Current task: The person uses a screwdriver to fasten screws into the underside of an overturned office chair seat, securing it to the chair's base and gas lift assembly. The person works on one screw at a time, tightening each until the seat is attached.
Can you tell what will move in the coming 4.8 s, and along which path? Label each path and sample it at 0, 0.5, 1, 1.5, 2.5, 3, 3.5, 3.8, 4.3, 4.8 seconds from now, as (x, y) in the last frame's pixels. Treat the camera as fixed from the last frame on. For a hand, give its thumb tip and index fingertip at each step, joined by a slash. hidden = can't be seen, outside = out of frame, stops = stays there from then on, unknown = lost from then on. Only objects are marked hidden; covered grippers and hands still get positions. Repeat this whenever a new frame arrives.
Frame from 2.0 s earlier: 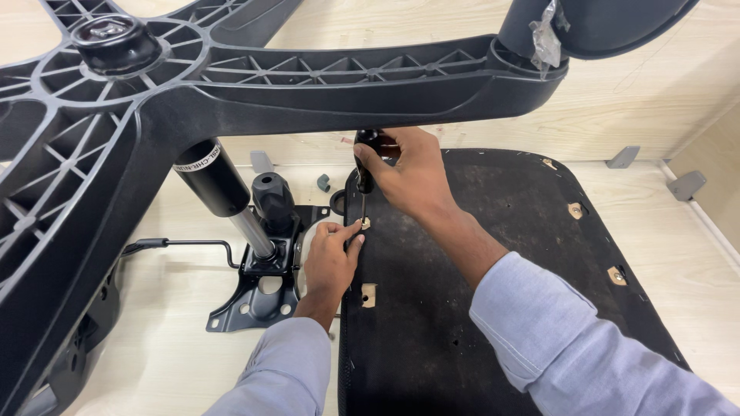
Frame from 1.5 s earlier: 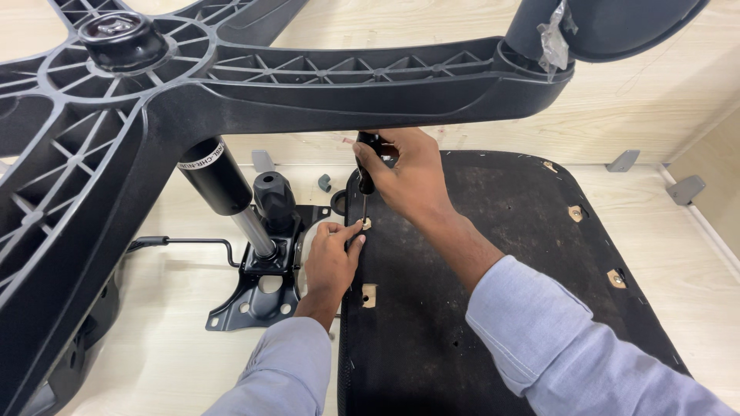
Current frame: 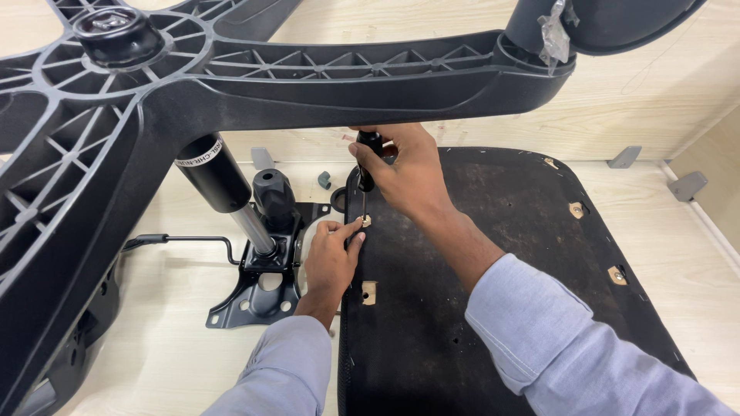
left hand: (362, 236)/(359, 225) (362, 236)/(359, 224) (362, 236)/(359, 225) (363, 236)/(359, 224) (361, 237)/(358, 225) (363, 236)/(360, 222) (364, 236)/(359, 215) (372, 223)/(365, 220) stops

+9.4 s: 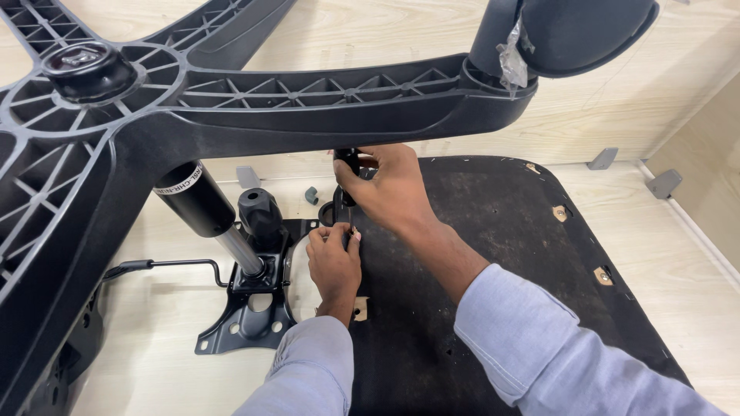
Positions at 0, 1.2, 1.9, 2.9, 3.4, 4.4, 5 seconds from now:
right hand: (335, 163)/(336, 155) (336, 162)/(337, 163) (320, 177)/(320, 157) (335, 167)/(337, 156) (342, 163)/(344, 160) (340, 164)/(360, 186) (347, 159)/(345, 158)

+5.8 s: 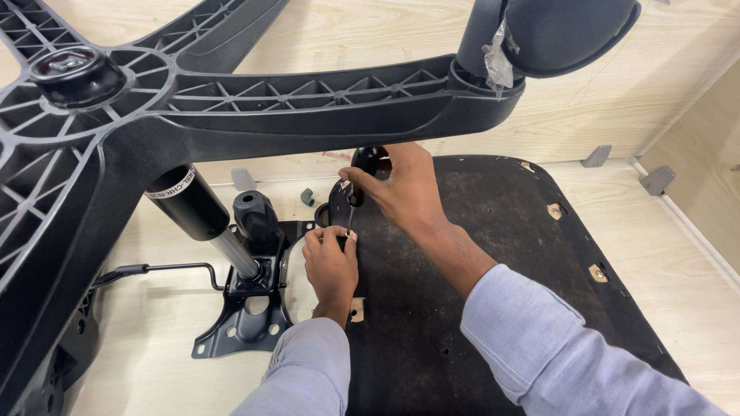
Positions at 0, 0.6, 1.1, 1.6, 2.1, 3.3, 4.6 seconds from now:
black-handled screwdriver: (358, 190) (346, 193) (343, 192) (343, 193) (343, 195) (343, 195) (336, 194)
right hand: (342, 171)/(362, 165) (329, 176)/(336, 162) (325, 178)/(334, 165) (331, 181)/(328, 153) (327, 183)/(324, 155) (325, 189)/(326, 161) (316, 184)/(320, 157)

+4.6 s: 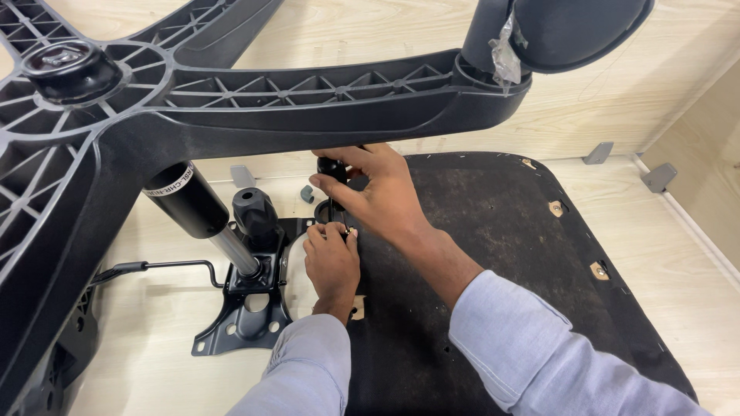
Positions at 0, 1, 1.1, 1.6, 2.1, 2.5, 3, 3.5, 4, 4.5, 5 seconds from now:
right hand: (315, 182)/(319, 153) (327, 173)/(319, 149) (318, 179)/(316, 154) (324, 173)/(322, 149) (322, 179)/(317, 155) (320, 179)/(317, 155) (323, 179)/(322, 156) (319, 181)/(324, 158) (312, 185)/(310, 157) (317, 182)/(308, 154) (329, 175)/(324, 147)

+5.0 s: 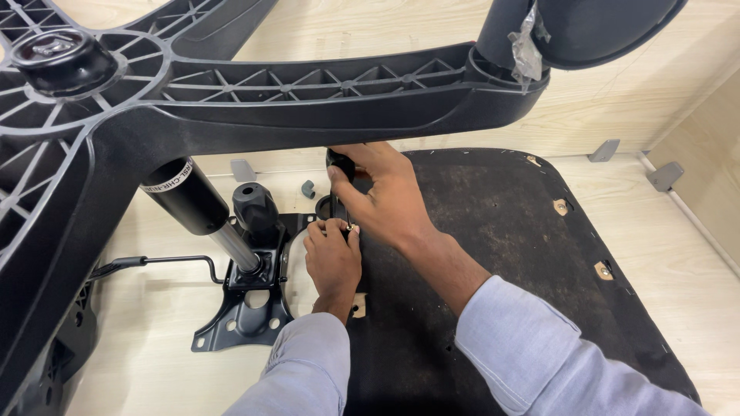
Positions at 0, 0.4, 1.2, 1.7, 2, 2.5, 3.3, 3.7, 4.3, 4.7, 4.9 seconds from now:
right hand: (333, 172)/(329, 142) (327, 175)/(326, 143) (323, 178)/(327, 147) (336, 173)/(334, 140) (335, 172)/(338, 144) (340, 170)/(346, 144) (335, 171)/(344, 157) (343, 169)/(345, 152) (337, 166)/(340, 150) (338, 166)/(336, 151) (331, 169)/(335, 153)

